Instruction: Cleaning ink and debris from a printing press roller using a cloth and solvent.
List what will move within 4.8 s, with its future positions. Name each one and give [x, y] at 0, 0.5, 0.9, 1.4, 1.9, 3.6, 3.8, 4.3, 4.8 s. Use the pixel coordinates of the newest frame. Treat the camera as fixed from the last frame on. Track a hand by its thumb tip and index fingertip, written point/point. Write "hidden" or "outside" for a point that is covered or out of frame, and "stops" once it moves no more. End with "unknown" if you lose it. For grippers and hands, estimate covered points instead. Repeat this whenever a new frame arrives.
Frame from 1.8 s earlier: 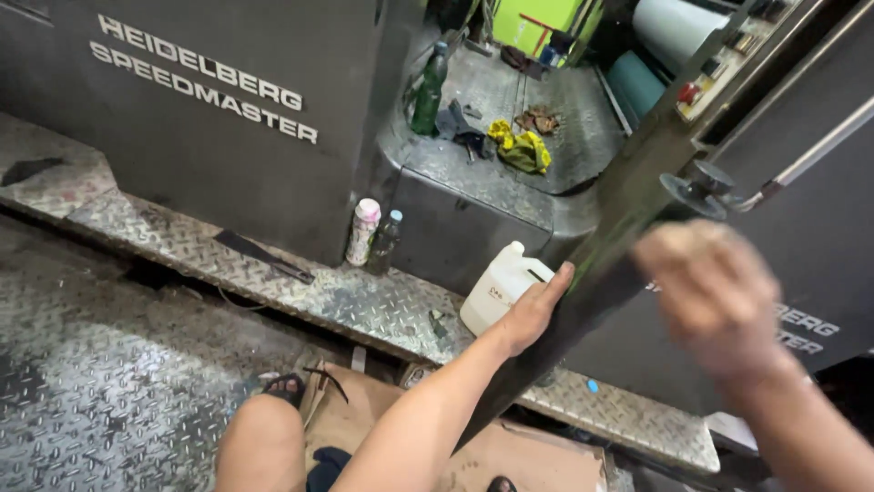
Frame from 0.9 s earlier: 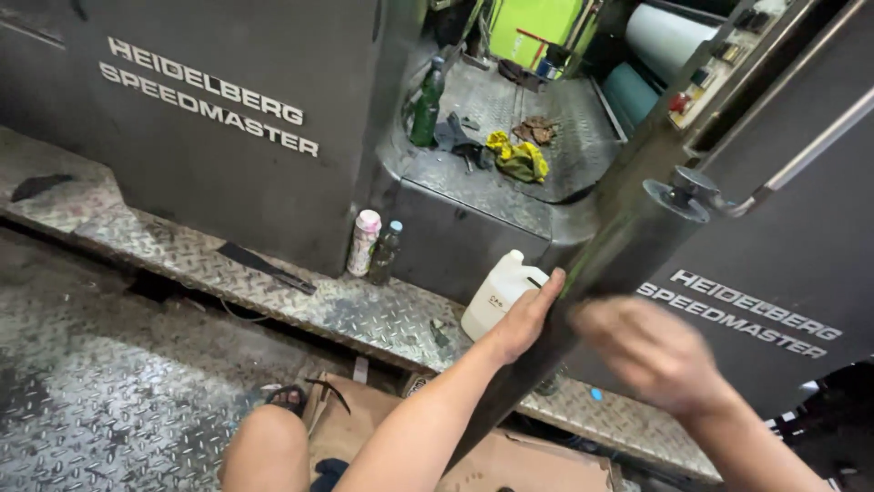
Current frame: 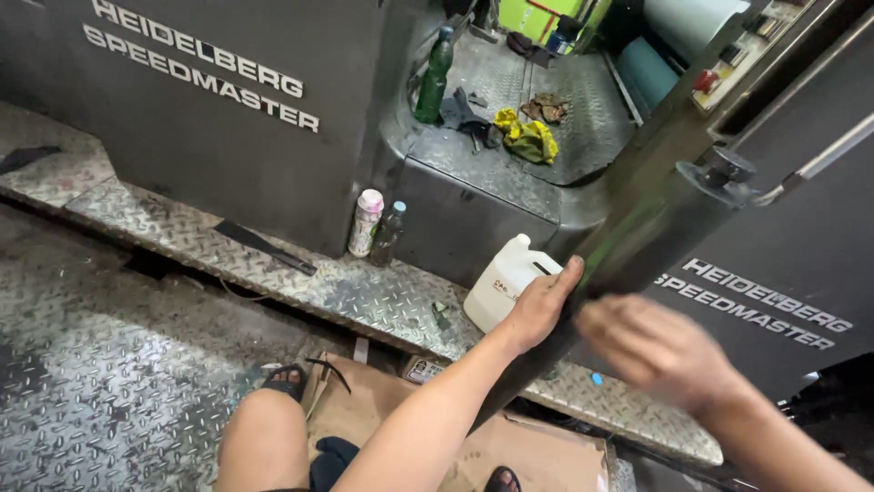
long black roller with green ink stain: [590, 284] [595, 288] [587, 293] [552, 302] [601, 303] [591, 243] [617, 238] [642, 275] [625, 234]
small dark scrubbing cloth: [590, 303] [661, 244] [626, 285] [645, 352] [536, 413] [565, 348] [581, 336] [650, 261] [700, 214]
left hand: [573, 264]/[575, 309] [574, 267]/[581, 309] [567, 266]/[590, 290] [543, 236]/[558, 243] [647, 88]/[649, 93] [630, 131]/[595, 99] [669, 112]/[628, 90] [700, 67]/[687, 111] [679, 69]/[676, 109]
right hand: [598, 336]/[578, 317] [667, 266]/[644, 247] [635, 312]/[618, 296] [637, 350]/[643, 335] [548, 413]/[547, 403] [574, 358]/[564, 346] [580, 343]/[580, 336] [639, 263]/[667, 250] [688, 230]/[691, 212]

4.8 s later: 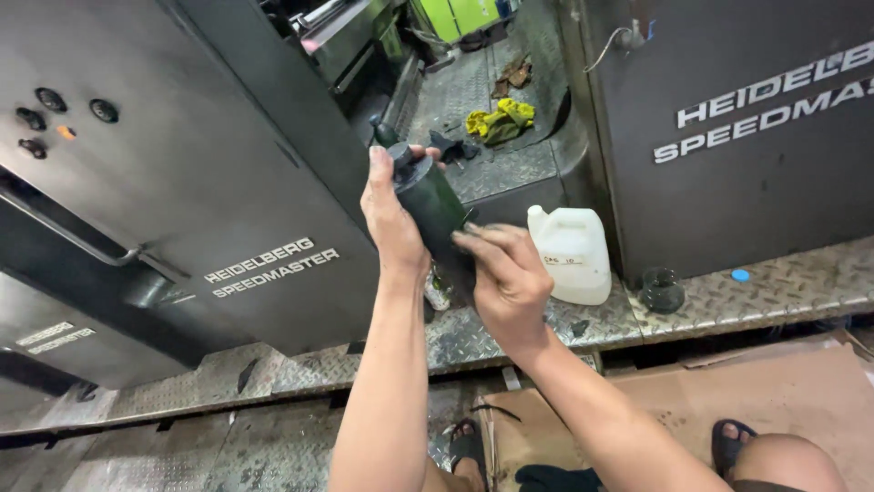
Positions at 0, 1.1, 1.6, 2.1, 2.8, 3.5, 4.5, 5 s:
long black roller with green ink stain: [457, 260] [454, 272] [452, 271] [453, 281] [455, 276] [450, 278] [476, 286] [466, 286]
small dark scrubbing cloth: [468, 223] [464, 231] [459, 237] [431, 197] [464, 252] [457, 245] [499, 302] [479, 262]
left hand: [374, 152]/[418, 154] [372, 156]/[417, 161] [370, 164]/[419, 167] [346, 168]/[419, 163] [339, 174]/[417, 169] [346, 170]/[424, 169] [370, 167]/[424, 170] [375, 164]/[419, 170]
right hand: [476, 237]/[451, 233] [470, 240]/[439, 247] [470, 248]/[438, 254] [453, 213]/[415, 223] [475, 258]/[446, 265] [479, 257]/[446, 263] [509, 315]/[487, 317] [495, 280]/[470, 282]

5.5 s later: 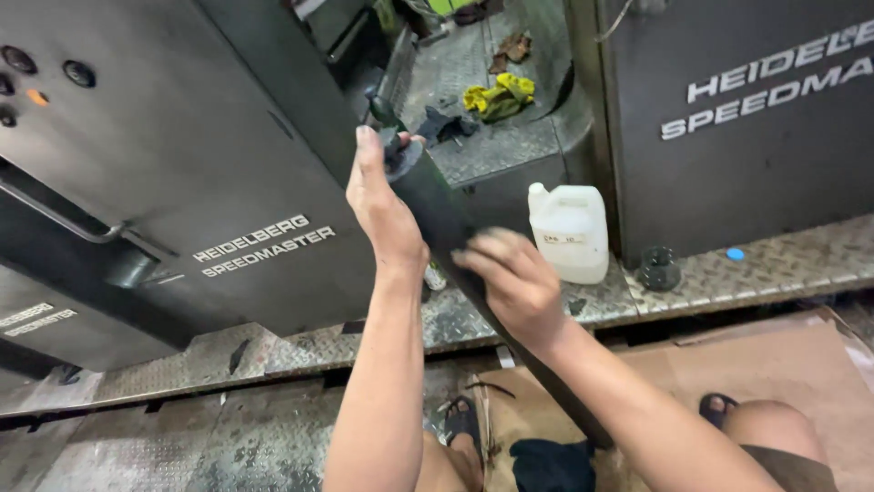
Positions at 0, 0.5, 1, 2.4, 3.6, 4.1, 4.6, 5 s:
long black roller with green ink stain: [455, 253] [468, 263] [463, 259] [457, 263] [466, 266] [433, 247] [438, 264] [479, 283]
small dark scrubbing cloth: [468, 238] [485, 277] [488, 270] [481, 266] [500, 283] [455, 228] [415, 183] [481, 177]
left hand: [360, 132]/[402, 136] [360, 131]/[401, 134] [363, 130]/[404, 131] [352, 163]/[391, 165] [334, 163]/[401, 154] [325, 170]/[410, 155] [329, 162]/[405, 144] [330, 159]/[427, 143]
right hand: [486, 258]/[458, 260] [497, 286]/[473, 288] [500, 276]/[476, 281] [483, 264]/[473, 257] [500, 277]/[485, 272] [455, 214]/[436, 216] [430, 184]/[406, 189] [505, 181]/[493, 168]

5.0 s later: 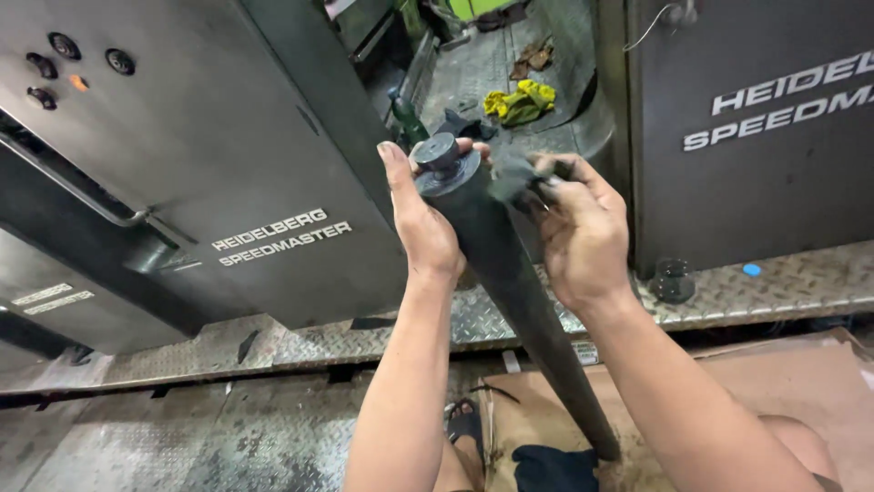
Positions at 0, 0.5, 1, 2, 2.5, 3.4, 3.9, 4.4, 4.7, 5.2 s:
long black roller with green ink stain: [508, 280] [522, 282] [515, 276] [505, 289] [489, 299] [503, 311] [521, 303] [495, 310] [494, 295] [494, 288]
small dark scrubbing cloth: [519, 178] [533, 191] [513, 225] [467, 217] [487, 242] [516, 276] [532, 252] [533, 314] [612, 313] [628, 353]
left hand: [375, 149]/[468, 141] [392, 147]/[489, 141] [381, 143]/[478, 141] [396, 119]/[482, 131] [423, 131]/[500, 147] [451, 133]/[534, 145] [479, 132]/[509, 104] [445, 151]/[494, 131] [423, 231]/[451, 209] [400, 251]/[472, 224]
right hand: [542, 183]/[532, 170] [515, 211]/[530, 189] [523, 217]/[508, 221] [477, 226]/[461, 224] [494, 217]/[468, 219] [537, 279]/[506, 271] [543, 272]/[522, 268] [553, 317]/[527, 310] [608, 322]/[605, 306] [633, 344]/[634, 338]

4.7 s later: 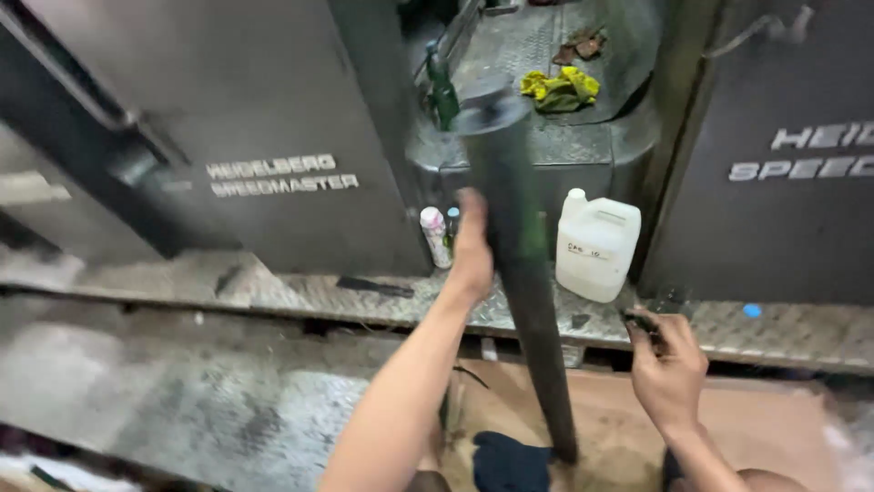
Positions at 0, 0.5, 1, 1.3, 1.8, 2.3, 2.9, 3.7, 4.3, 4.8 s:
long black roller with green ink stain: [526, 280] [534, 272] [556, 249] [555, 243] [573, 240] [577, 235] [572, 236] [583, 239] stops
small dark scrubbing cloth: [639, 324] [631, 366] [685, 317] [702, 298] [706, 290] [706, 297] [717, 295] [717, 289] [712, 292] [721, 295]
left hand: [467, 196]/[497, 181] [444, 212]/[524, 200] [497, 211]/[540, 194] [507, 218]/[526, 179] [531, 225]/[542, 183] [540, 212]/[541, 171] [533, 216]/[536, 170] [548, 215]/[550, 172] [546, 219]/[544, 174] [542, 220]/[544, 175]
right hand: [632, 332]/[633, 315] [639, 359]/[641, 353] [682, 315]/[699, 306] [705, 299]/[704, 280] [714, 300]/[712, 282] [732, 297]/[725, 286] [712, 302]/[721, 280] [723, 297]/[739, 287] [732, 299]/[732, 291] [733, 300]/[737, 294]

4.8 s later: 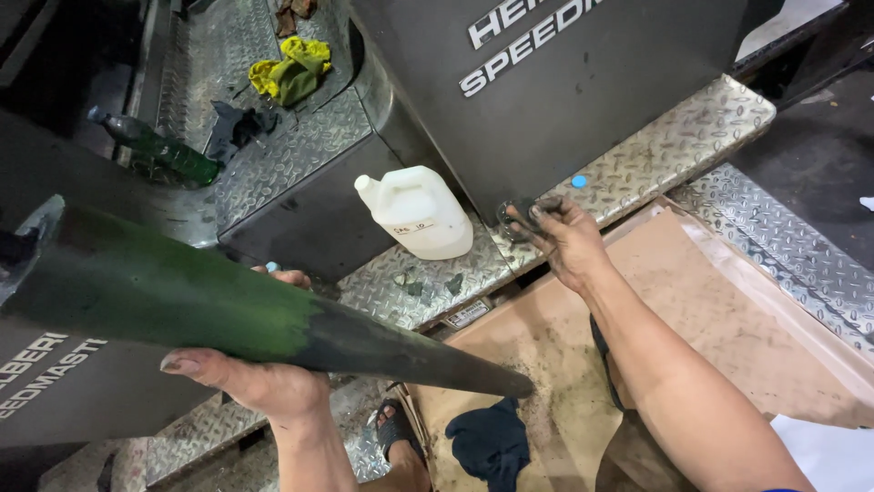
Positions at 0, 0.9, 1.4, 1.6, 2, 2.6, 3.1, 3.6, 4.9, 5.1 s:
long black roller with green ink stain: [294, 325] [276, 318] [270, 325] [277, 339] [266, 322] [326, 319] [323, 318] [325, 331] [333, 328] [319, 337]
small dark scrubbing cloth: [530, 215] [530, 217] [509, 222] [512, 224] [516, 213] [337, 231] [268, 287] [298, 296] [127, 292] [221, 344]
left hand: [181, 372]/[211, 265] [171, 366]/[208, 271] [195, 342]/[244, 299] [214, 331]/[250, 299] [183, 346]/[236, 278] [202, 268]/[275, 237] [185, 281]/[243, 225] [172, 281]/[240, 226] [176, 269]/[254, 231] [170, 274]/[254, 229]
right hand: [541, 215]/[542, 205] [532, 223]/[529, 211] [530, 226]/[524, 224] [530, 233]/[532, 223] [521, 217]/[519, 211] [346, 235]/[331, 216] [278, 288]/[248, 294] [297, 284]/[271, 290] [148, 294]/[107, 322] [234, 334]/[201, 355]

